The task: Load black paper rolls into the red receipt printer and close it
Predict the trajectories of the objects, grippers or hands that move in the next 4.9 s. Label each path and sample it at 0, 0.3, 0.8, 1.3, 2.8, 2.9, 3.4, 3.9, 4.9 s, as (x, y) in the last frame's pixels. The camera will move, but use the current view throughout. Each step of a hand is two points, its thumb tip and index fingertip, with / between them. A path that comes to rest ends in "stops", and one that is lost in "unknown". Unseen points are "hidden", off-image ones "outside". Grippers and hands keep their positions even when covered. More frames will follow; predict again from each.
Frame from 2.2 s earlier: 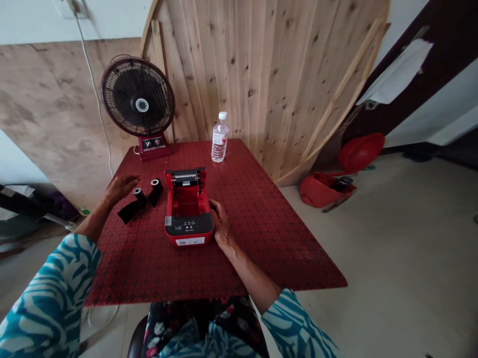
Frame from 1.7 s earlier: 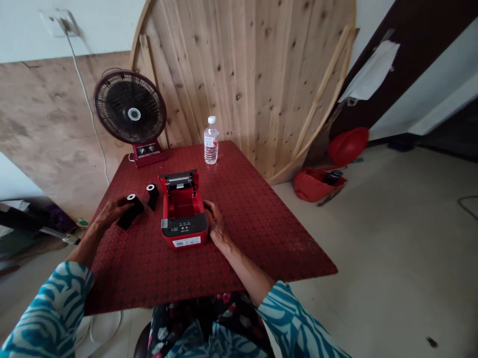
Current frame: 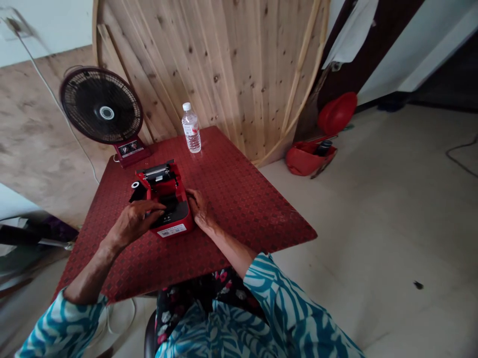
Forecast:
black paper roll with white core: (166, 204) (167, 207) (164, 208) hidden hidden hidden (164, 204) (164, 204) (161, 190)
left hand: (162, 212)/(166, 210) (164, 223)/(169, 225) (167, 232)/(172, 229) (166, 234)/(172, 229) (149, 214)/(151, 198) (150, 214)/(151, 198) (150, 214)/(151, 199) (148, 200)/(150, 190) (153, 194)/(153, 181)
right hand: (190, 199)/(182, 192) (190, 198)/(182, 192) (182, 173)/(179, 169) (181, 188)/(181, 184) (187, 190)/(183, 186) stops

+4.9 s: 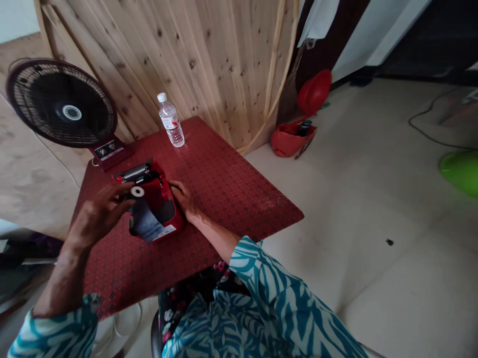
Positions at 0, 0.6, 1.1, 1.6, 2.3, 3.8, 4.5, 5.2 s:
black paper roll with white core: (137, 196) (103, 214) (102, 218) stops
black paper roll with white core: (120, 195) (120, 195) (122, 193) (108, 200) (152, 199) (150, 208) hidden hidden
left hand: (134, 200)/(134, 185) (112, 212)/(106, 209) (118, 197)/(121, 192) (109, 201)/(107, 194) (155, 202)/(159, 200) (152, 233)/(157, 229) (139, 230)/(135, 210) (131, 220)/(130, 206)
right hand: (172, 188)/(166, 183) (173, 189)/(168, 183) (173, 188)/(168, 184) (173, 188)/(167, 183) (172, 188)/(166, 183) (154, 162)/(150, 166) (166, 186)/(163, 182) (169, 187)/(165, 180)

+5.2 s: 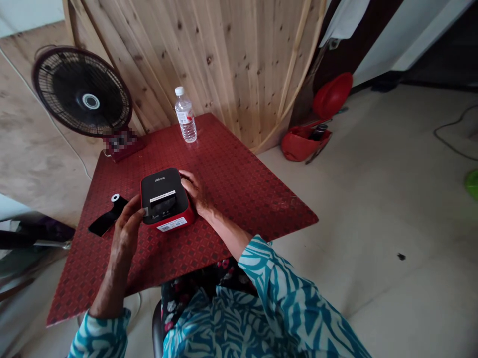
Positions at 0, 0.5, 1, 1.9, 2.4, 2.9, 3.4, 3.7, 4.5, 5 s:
black paper roll with white core: (118, 203) (118, 203) (118, 203) (118, 203) (118, 203) (119, 203) (119, 203) (118, 201) (165, 195) (170, 199)
black paper roll with white core: hidden hidden (163, 205) (165, 197) (129, 182) (134, 186) stops
left hand: (144, 209)/(142, 196) (147, 210)/(148, 194) (148, 209)/(146, 194) (168, 197)/(172, 190) (129, 188)/(127, 169) (139, 186)/(135, 182) (116, 205)/(116, 198) (121, 202)/(118, 200) (164, 193)/(166, 186) (163, 205)/(161, 195)

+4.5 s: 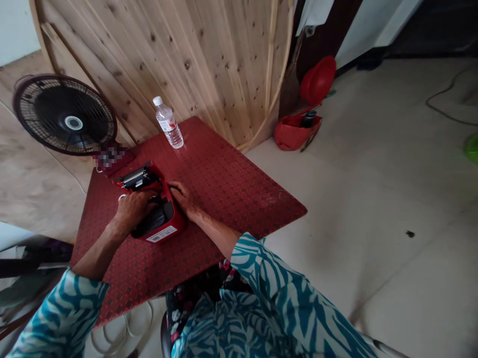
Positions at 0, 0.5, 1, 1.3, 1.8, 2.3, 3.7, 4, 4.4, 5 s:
black paper roll with white core: (152, 206) (153, 210) (151, 210) (151, 211) (148, 211) (147, 212) hidden hidden hidden (144, 211)
left hand: (153, 204)/(156, 196) (148, 217)/(148, 206) (151, 227)/(152, 216) (149, 224)/(153, 223) (154, 235)/(158, 232) (154, 236)/(158, 232) (127, 225)/(125, 214) (134, 223)/(132, 209) (136, 223)/(139, 205) (138, 225)/(140, 207)
right hand: (170, 189)/(165, 185) (171, 190)/(165, 185) (171, 190)/(166, 185) (172, 190)/(166, 186) (172, 190)/(166, 186) (154, 164)/(151, 171) (166, 189)/(163, 182) (173, 187)/(168, 184) (172, 190)/(168, 186) (172, 191)/(168, 186)

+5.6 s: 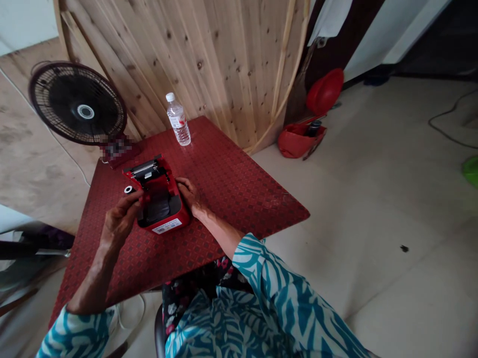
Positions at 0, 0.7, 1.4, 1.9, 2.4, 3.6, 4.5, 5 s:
black paper roll with white core: (158, 204) (159, 197) (87, 193) (113, 206) stops
black paper roll with white core: (130, 192) (130, 192) (130, 192) (130, 192) (129, 190) (159, 196) (161, 201) (157, 201)
left hand: (143, 203)/(143, 192) (164, 197)/(169, 193) (92, 197)/(88, 189) (112, 199)/(112, 194) (129, 193)/(127, 189) (161, 193)/(164, 191) (155, 216)/(160, 214) (154, 223)/(161, 216)
right hand: (178, 185)/(173, 180) (178, 184)/(173, 180) (179, 185)/(174, 180) (179, 185)/(174, 180) (178, 185)/(174, 180) (178, 184)/(173, 180) (178, 185)/(173, 180) (169, 165)/(166, 163)

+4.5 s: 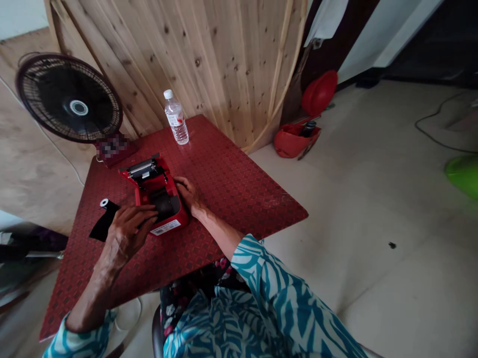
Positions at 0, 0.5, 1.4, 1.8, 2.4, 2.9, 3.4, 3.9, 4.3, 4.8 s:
left hand: (154, 218)/(159, 215) (152, 224)/(159, 218) (144, 224)/(143, 207) (129, 216)/(136, 205) (138, 213)/(135, 197) (141, 213)/(140, 195) (140, 213)/(140, 198) (140, 214)/(142, 198) (134, 205)/(131, 192) (126, 197)/(126, 191)
right hand: (176, 184)/(171, 179) (167, 164)/(164, 162) (171, 181)/(168, 175) (172, 182)/(169, 174) (176, 183)/(172, 179) stops

